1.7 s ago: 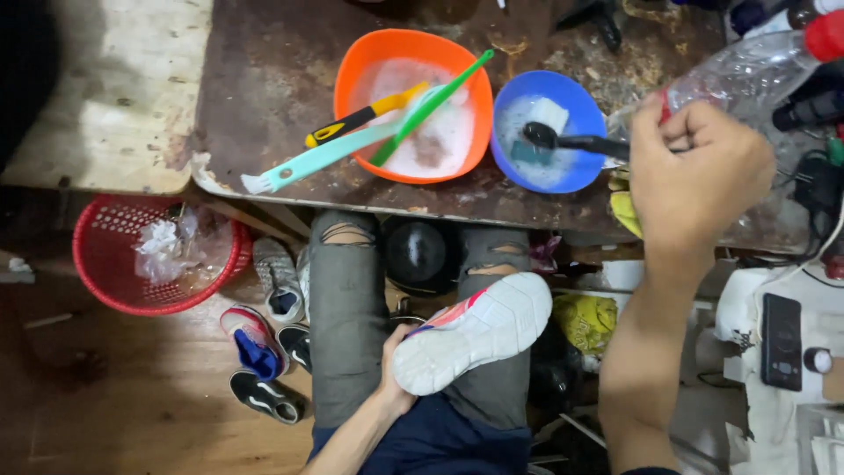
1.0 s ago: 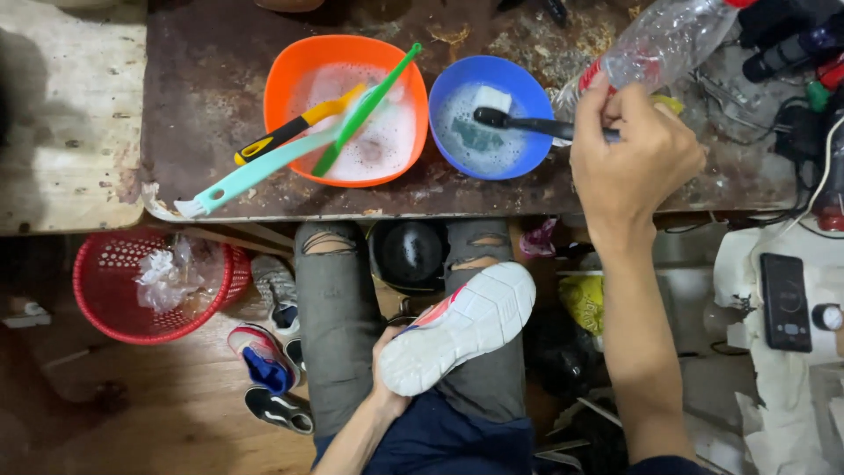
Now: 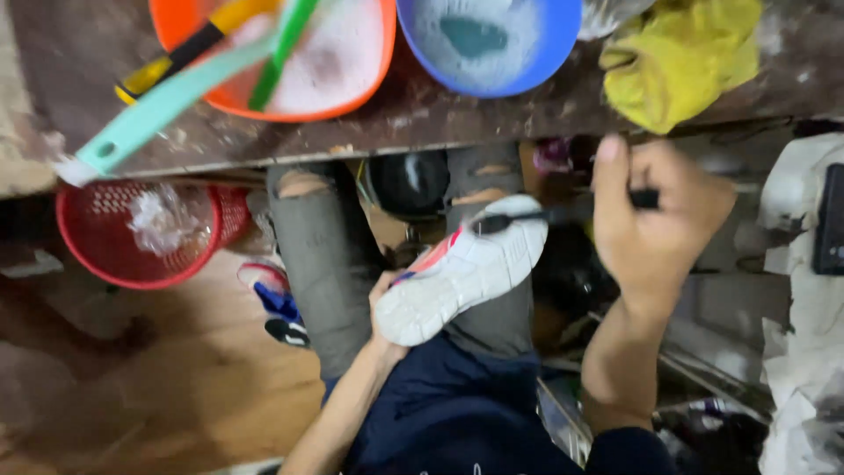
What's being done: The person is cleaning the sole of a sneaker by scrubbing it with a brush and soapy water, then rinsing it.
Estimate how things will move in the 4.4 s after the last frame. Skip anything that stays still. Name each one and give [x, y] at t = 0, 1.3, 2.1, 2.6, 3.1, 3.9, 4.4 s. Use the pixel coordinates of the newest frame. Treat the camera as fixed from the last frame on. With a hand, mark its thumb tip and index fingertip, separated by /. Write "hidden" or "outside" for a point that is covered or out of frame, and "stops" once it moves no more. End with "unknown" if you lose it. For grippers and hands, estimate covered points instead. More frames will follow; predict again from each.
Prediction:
pink, blue and orange sneaker with white sole: [460, 270] [469, 274] [471, 289] [475, 293] [471, 288] stops
black scrubbing brush: [564, 212] [504, 277] [535, 261] [520, 289] [541, 265] [545, 259] [532, 288]
left hand: [402, 275]/[413, 277] [402, 281]/[410, 284] [415, 299]/[426, 306] [408, 309]/[425, 314] [406, 304]/[414, 313] stops
right hand: [612, 134]/[627, 206] [529, 220]/[541, 254] [563, 211]/[569, 253] [565, 234]/[567, 267] [590, 219]/[590, 255] [599, 222]/[605, 260] [602, 237]/[624, 248]

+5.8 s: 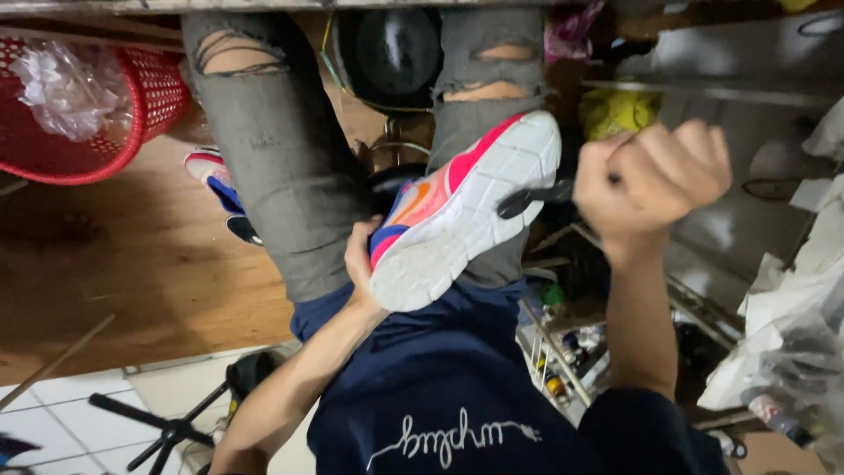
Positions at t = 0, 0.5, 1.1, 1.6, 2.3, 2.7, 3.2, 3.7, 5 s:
pink, blue and orange sneaker with white sole: [464, 208] [467, 221] [459, 214] [412, 184] [406, 180] [420, 163] [444, 180] [424, 201] [416, 205]
black scrubbing brush: [557, 193] [542, 222] [587, 219] [568, 216] [542, 91] [535, 133] [543, 154] [487, 206] [451, 240]
left hand: [405, 244]/[385, 228] [374, 239]/[372, 267] [388, 253]/[362, 226] [328, 213]/[350, 192] [334, 208]/[357, 211] [350, 190]/[394, 188] [403, 202]/[414, 158] [390, 243]/[402, 195] [385, 214]/[416, 211]
right hand: [635, 144]/[627, 186] [626, 180]/[605, 231] [669, 180]/[649, 229] [646, 138]/[612, 194] [590, 44]/[580, 92] [555, 90]/[517, 77] [539, 100]/[500, 85] [495, 141]/[499, 149] [514, 136]/[515, 191]

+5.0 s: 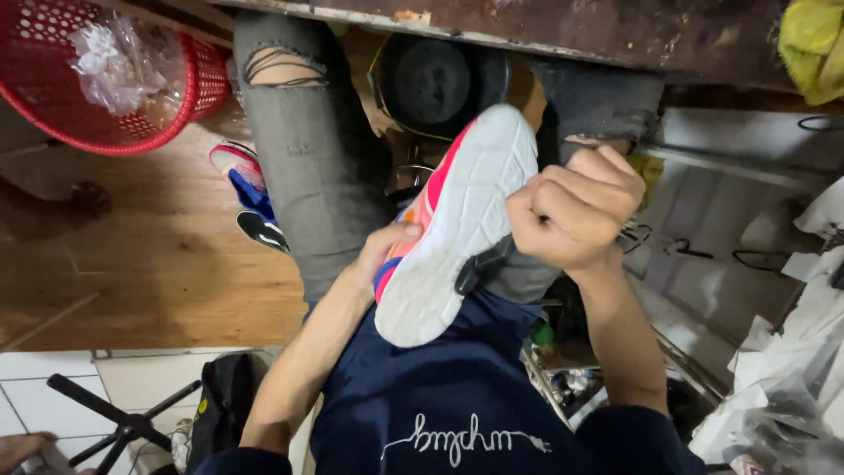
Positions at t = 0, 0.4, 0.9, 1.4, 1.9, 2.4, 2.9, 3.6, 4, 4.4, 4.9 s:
pink, blue and orange sneaker with white sole: [455, 222] [451, 226] [433, 222] [412, 198] [418, 199] [422, 196] [435, 195] [436, 198] [429, 194] [440, 199] [438, 197]
black scrubbing brush: [498, 253] [554, 194] [587, 180] outside outside outside outside outside outside outside outside
left hand: [428, 225]/[452, 227] [418, 218]/[447, 222] [397, 224]/[423, 219] [375, 195]/[438, 194] [379, 195]/[449, 186] [379, 195]/[440, 197] [401, 193]/[448, 189] [401, 195]/[445, 186] [394, 189]/[445, 183] [403, 190]/[454, 179] [400, 194]/[455, 183]
right hand: [570, 169]/[565, 217] [618, 139]/[615, 189] [631, 127]/[624, 176] [820, 345]/[750, 403] outside outside outside outside outside outside outside

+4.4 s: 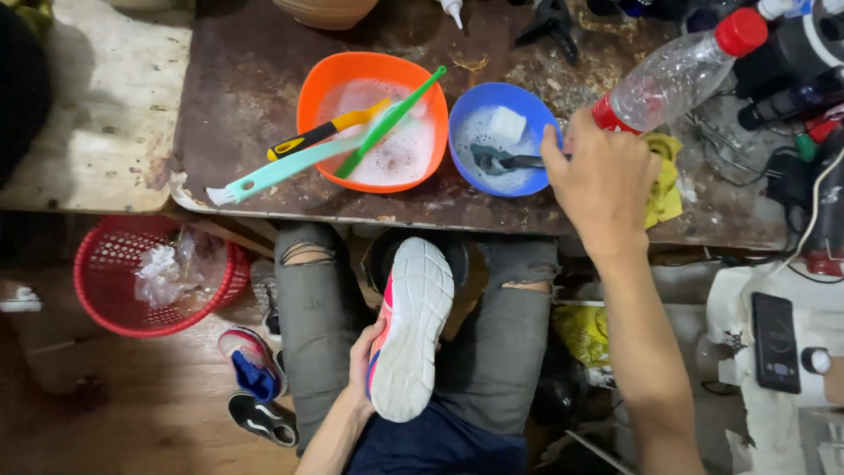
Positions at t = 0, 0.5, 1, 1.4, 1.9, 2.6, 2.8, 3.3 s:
pink, blue and orange sneaker with white sole: [411, 327] [410, 327] [405, 329] [413, 334] [421, 344] [428, 356] [429, 361] [433, 386]
black scrubbing brush: [525, 161] [544, 161] [536, 205] [451, 320] [467, 323] [458, 346] [468, 333] [481, 347]
left hand: [383, 321]/[421, 314] [381, 324]/[422, 318] [375, 331]/[419, 319] [384, 332]/[423, 335] [393, 342]/[427, 339] [402, 366]/[429, 357] [404, 364]/[434, 356] [414, 369]/[437, 376]
right hand: [551, 125]/[578, 152] [588, 121]/[596, 162] [571, 163]/[579, 208] [456, 263]/[491, 294] [507, 264]/[513, 299] [499, 287]/[506, 324] [508, 275]/[518, 316] [511, 295]/[525, 329]

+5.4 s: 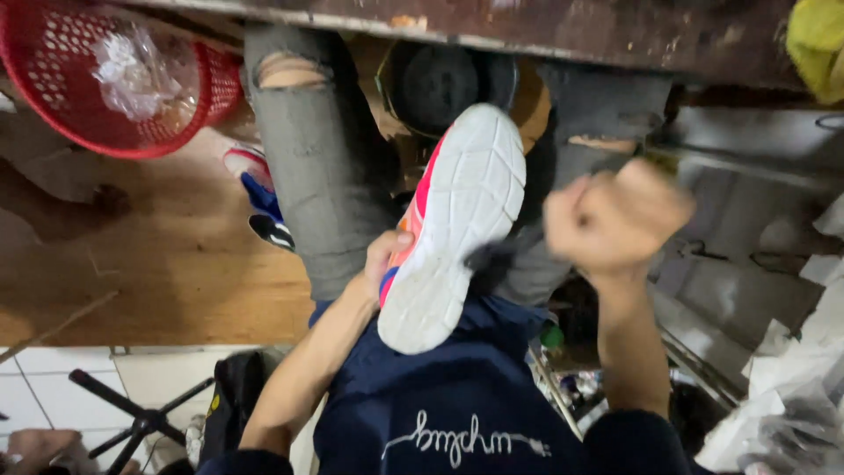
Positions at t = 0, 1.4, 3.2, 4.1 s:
pink, blue and orange sneaker with white sole: [452, 227] [451, 234] [466, 260] [464, 274]
black scrubbing brush: [521, 243] [515, 270] [579, 207] [521, 275]
left hand: [411, 218]/[451, 218] [406, 241]/[461, 222] [422, 268]/[475, 259] [437, 265]/[467, 259]
right hand: [584, 184]/[582, 233] [605, 203]/[610, 259] [638, 149]/[653, 148] [569, 203]/[579, 246]

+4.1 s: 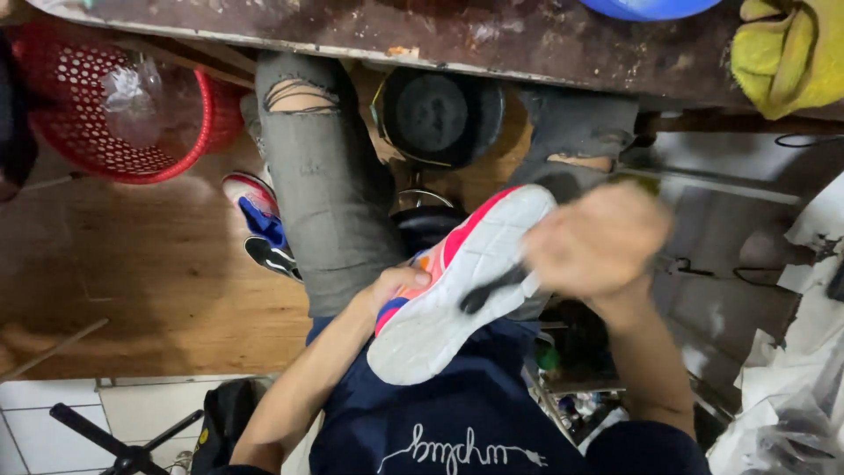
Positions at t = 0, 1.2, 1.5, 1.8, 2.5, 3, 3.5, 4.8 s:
pink, blue and orange sneaker with white sole: [458, 282] [449, 262] [437, 248] [440, 243] [428, 212] [422, 205] [458, 183] [464, 112]
black scrubbing brush: [512, 277] [516, 274] [618, 187] [635, 137] outside stops
clear plastic bottle with red cap: hidden hidden outside outside outside outside outside [508, 273]
left hand: [432, 275]/[460, 268] [414, 265]/[453, 249] [410, 247]/[450, 223] [408, 241]/[452, 212] [391, 210]/[444, 207] [384, 240]/[404, 203] [407, 207]/[437, 173] [448, 93]/[436, 129]
right hand: [552, 207]/[564, 248] [600, 194]/[605, 247] [708, 133]/[699, 200] [710, 44]/[689, 127] outside outside outside [481, 261]/[490, 248]

